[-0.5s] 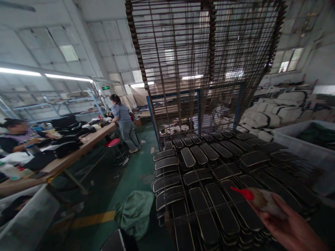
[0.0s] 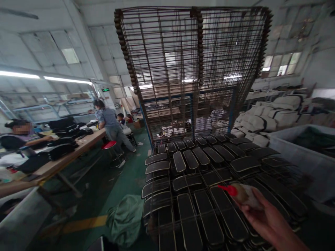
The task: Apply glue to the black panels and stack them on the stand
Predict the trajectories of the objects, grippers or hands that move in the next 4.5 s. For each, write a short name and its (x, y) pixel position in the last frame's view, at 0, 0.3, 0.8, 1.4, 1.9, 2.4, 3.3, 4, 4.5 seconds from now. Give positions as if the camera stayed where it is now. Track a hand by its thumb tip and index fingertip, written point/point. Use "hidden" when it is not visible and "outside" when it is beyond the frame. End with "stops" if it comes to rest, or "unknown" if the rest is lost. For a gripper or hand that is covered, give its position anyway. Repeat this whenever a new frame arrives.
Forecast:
glue bottle with red nozzle: (243, 195) (252, 179) (250, 157) (248, 159) (248, 163) (250, 166) (237, 166) (235, 185) (234, 187)
black panel with white edging: hidden hidden (206, 221) (221, 219) (218, 222) (209, 220) (205, 210) (199, 211) (189, 208)
right hand: (246, 193)/(243, 188) (256, 175)/(253, 173) (259, 146)/(250, 149) (253, 152)/(244, 149) (251, 154)/(245, 154) (253, 157)/(248, 159) (242, 157)/(237, 159) (238, 177)/(232, 172) (240, 181)/(233, 173)

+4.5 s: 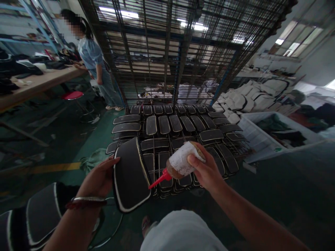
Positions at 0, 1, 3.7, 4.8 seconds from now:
glue bottle with red nozzle: (181, 162) (181, 160) (187, 134) (185, 137)
black panel with white edging: (131, 174) (130, 166) (132, 197) (135, 187)
left hand: (124, 164)/(123, 156) (114, 171)/(116, 160) (92, 167)/(104, 163) (126, 193)/(131, 180)
right hand: (188, 157)/(186, 147) (188, 154)/(188, 147) (194, 125)/(191, 125) (192, 129)/(190, 132)

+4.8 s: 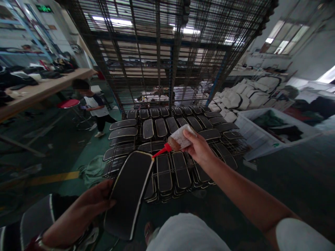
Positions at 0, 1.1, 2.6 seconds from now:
glue bottle with red nozzle: (178, 139) (171, 163) (163, 152)
black panel with white edging: (129, 194) (131, 187) (145, 179)
left hand: (120, 200)/(126, 187) (129, 185)/(128, 173) (142, 181)/(139, 173)
right hand: (184, 131)/(183, 134) (175, 156)/(174, 152) (166, 146)/(168, 142)

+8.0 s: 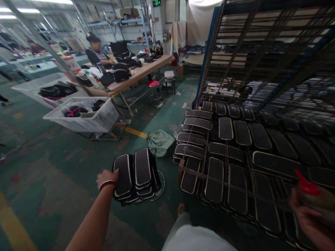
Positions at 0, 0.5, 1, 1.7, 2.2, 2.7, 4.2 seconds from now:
glue bottle with red nozzle: hidden (318, 208) (326, 192) outside outside outside outside
black panel with white edging: (122, 175) (121, 173) (139, 164) (276, 222) (271, 216) hidden (246, 189)
left hand: (120, 168)/(112, 170) (129, 164)/(112, 165) (140, 161)/(139, 152) (276, 199)/(262, 186) (271, 192)/(257, 180) unknown

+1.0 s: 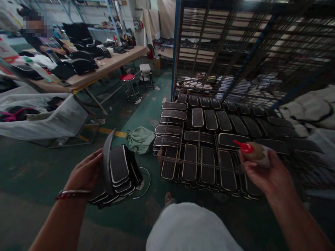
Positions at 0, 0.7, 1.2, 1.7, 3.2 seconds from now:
glue bottle with red nozzle: (255, 153) (298, 134) (304, 134) (306, 144) (279, 162)
black panel with white edging: (108, 162) (220, 180) (219, 177) hidden (205, 163)
left hand: (108, 158)/(108, 150) (220, 163)/(214, 157) (218, 160)/(212, 154) unknown
right hand: (266, 150)/(255, 146) (322, 124)/(300, 125) (324, 125)/(304, 127) (327, 135)/(305, 134) (293, 156)/(278, 149)

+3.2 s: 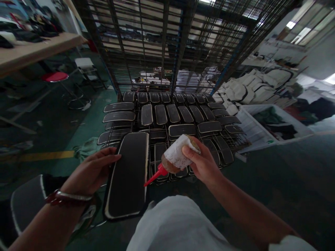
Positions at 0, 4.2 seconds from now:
glue bottle with red nozzle: (178, 156) (182, 120)
right hand: (183, 148)/(181, 142) (187, 112)/(184, 109)

